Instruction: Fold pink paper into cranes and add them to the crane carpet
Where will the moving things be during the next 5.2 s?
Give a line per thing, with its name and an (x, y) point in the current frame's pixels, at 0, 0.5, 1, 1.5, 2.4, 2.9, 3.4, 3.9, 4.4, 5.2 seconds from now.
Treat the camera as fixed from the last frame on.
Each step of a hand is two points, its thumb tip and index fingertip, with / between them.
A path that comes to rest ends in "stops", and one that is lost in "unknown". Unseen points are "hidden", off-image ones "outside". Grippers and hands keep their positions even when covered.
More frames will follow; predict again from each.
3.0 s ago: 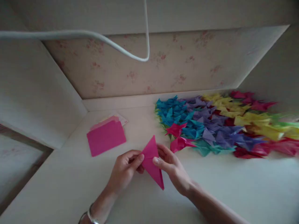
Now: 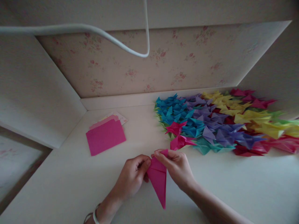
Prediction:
pink folded origami paper: (158, 171) (154, 167) (150, 161) (149, 161) (148, 152) (148, 151) (147, 149) (146, 153) (146, 150) (143, 147)
left hand: (152, 160)/(153, 170) (149, 155)/(149, 164) (146, 150)/(148, 156) (145, 151)/(148, 157) (140, 148)/(140, 149) (143, 148)/(144, 152) (143, 148)/(144, 152) (143, 149)/(145, 149) (141, 149)/(143, 146) (137, 145)/(140, 149)
right hand: (155, 154)/(152, 159) (166, 141)/(160, 146) (156, 152)/(148, 160) (155, 156)/(146, 157) (154, 152)/(155, 146) (155, 152)/(159, 148) (156, 154)/(156, 154) (157, 157)/(152, 157) (157, 160)/(153, 157) (159, 156)/(152, 153)

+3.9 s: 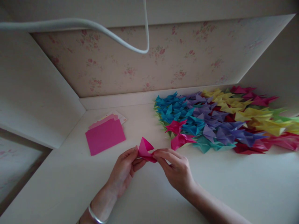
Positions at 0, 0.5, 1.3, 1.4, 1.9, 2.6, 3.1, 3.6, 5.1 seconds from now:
pink folded origami paper: (146, 152) (145, 150) (143, 146) (145, 147) (144, 155) (145, 157) (145, 155) (145, 156) (150, 153)
left hand: (143, 149)/(145, 149) (141, 148)/(143, 145) (137, 145)/(140, 148) (138, 144)/(139, 150) (139, 145)/(140, 155) (138, 146)/(140, 156) (138, 145)/(139, 156) (139, 145)/(141, 157) (142, 148)/(143, 154)
right hand: (157, 156)/(152, 156) (157, 159)/(153, 156) (159, 155)/(152, 152) (158, 153)/(153, 152) (152, 161)/(148, 157) (150, 163)/(145, 163) (152, 160)/(146, 163) (151, 162)/(146, 161) (158, 159)/(157, 142)

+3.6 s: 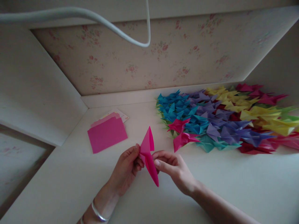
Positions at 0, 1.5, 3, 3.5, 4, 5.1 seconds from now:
pink folded origami paper: (148, 155) (152, 152) (158, 166) (156, 165) (153, 171) (154, 155)
left hand: (141, 144)/(143, 156) (144, 146)/(145, 152) (150, 156)/(153, 155) (150, 152)/(152, 160) (149, 152)/(150, 160) (138, 151)/(144, 147)
right hand: (154, 161)/(149, 160) (160, 158)/(159, 141) (160, 150)/(155, 149) (156, 152)/(153, 152) (154, 155)/(154, 167) (164, 146)/(161, 147)

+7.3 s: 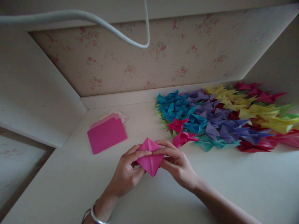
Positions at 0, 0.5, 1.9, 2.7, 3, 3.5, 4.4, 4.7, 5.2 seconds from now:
pink folded origami paper: (150, 157) (150, 160) (152, 163) (157, 157) (158, 154) (152, 165) (152, 169) (151, 171) (149, 170)
left hand: (148, 164)/(154, 153) (151, 158)/(156, 157) (148, 154)/(150, 145) (147, 153)/(150, 145) (144, 152)/(147, 148) (145, 150)/(149, 148) (147, 151)/(148, 162) (148, 152)/(145, 167) (147, 151)/(144, 164)
right hand: (157, 160)/(151, 156) (154, 158)/(151, 159) (156, 153)/(153, 151) (163, 145)/(158, 144) (164, 143)/(160, 142) (157, 152)/(151, 151) (154, 153)/(150, 157) (148, 163)/(147, 155) (152, 156)/(144, 154)

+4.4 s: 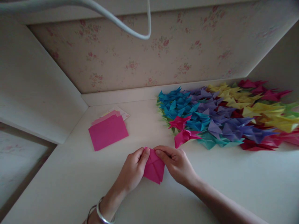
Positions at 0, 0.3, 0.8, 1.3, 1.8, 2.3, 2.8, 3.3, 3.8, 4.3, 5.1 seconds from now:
pink folded origami paper: (154, 166) (154, 168) (151, 167) (147, 169) (153, 157) (155, 156) (155, 163) (155, 160) stops
left hand: (149, 149)/(150, 159) (150, 150)/(147, 164) (149, 148)/(146, 161) (148, 149)/(150, 151) (155, 157)/(159, 156) (148, 154)/(152, 147) (152, 164)/(155, 154) (147, 159)/(155, 154) (147, 158)/(150, 154) (144, 157)/(148, 156) (153, 158)/(156, 151)
right hand: (156, 151)/(152, 154) (150, 160)/(149, 152) (154, 154)/(146, 151) (157, 166)/(145, 160) (157, 155)/(155, 162) (163, 152)/(158, 149) (162, 156)/(158, 156) (163, 154)/(159, 153) (167, 156)/(164, 160) (166, 151)/(161, 150) (166, 152)/(160, 157)

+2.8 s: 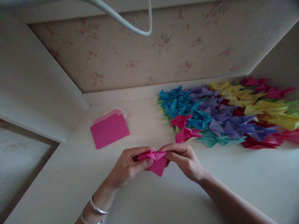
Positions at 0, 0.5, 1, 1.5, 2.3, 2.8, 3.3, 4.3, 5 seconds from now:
pink folded origami paper: (156, 161) (156, 157) (158, 154) (157, 156) (158, 156) (158, 156) (158, 154) (159, 158) (158, 155)
left hand: (153, 162)/(155, 151) (148, 157)/(156, 152) (148, 156)/(151, 152) (145, 154)/(149, 153) (154, 156)/(157, 149) (155, 155)/(157, 151) (154, 153)/(156, 151) (155, 156)/(159, 156) (151, 150)/(153, 151)
right hand: (163, 154)/(159, 153) (164, 152)/(160, 150) (167, 154)/(165, 158) (166, 149)/(162, 148) (167, 150)/(161, 154) (167, 149)/(159, 149) (167, 147)/(158, 147) (159, 151)/(155, 150) (159, 150)/(156, 149)

